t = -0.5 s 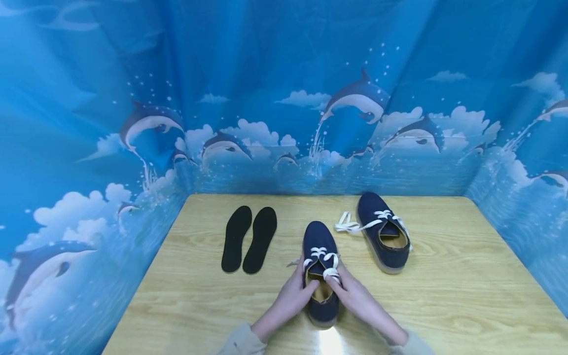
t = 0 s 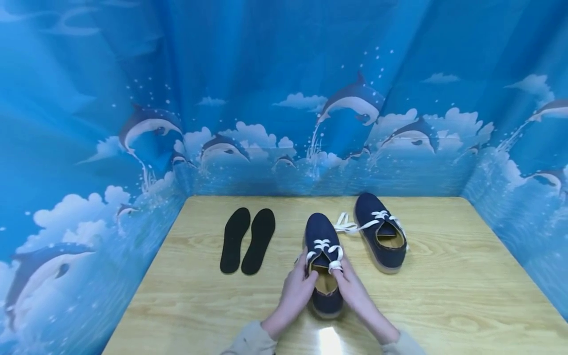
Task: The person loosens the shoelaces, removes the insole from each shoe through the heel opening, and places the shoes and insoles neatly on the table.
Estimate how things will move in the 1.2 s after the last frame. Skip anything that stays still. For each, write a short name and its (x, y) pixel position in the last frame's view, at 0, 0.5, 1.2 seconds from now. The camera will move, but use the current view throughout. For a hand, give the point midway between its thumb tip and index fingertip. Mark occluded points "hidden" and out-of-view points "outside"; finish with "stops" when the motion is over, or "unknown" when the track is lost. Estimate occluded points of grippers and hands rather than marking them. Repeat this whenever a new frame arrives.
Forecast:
navy sneaker with white laces: (324, 262) (356, 238) (441, 246)
left hand: (311, 259) (343, 238) (431, 244)
right hand: (336, 257) (373, 234) (465, 245)

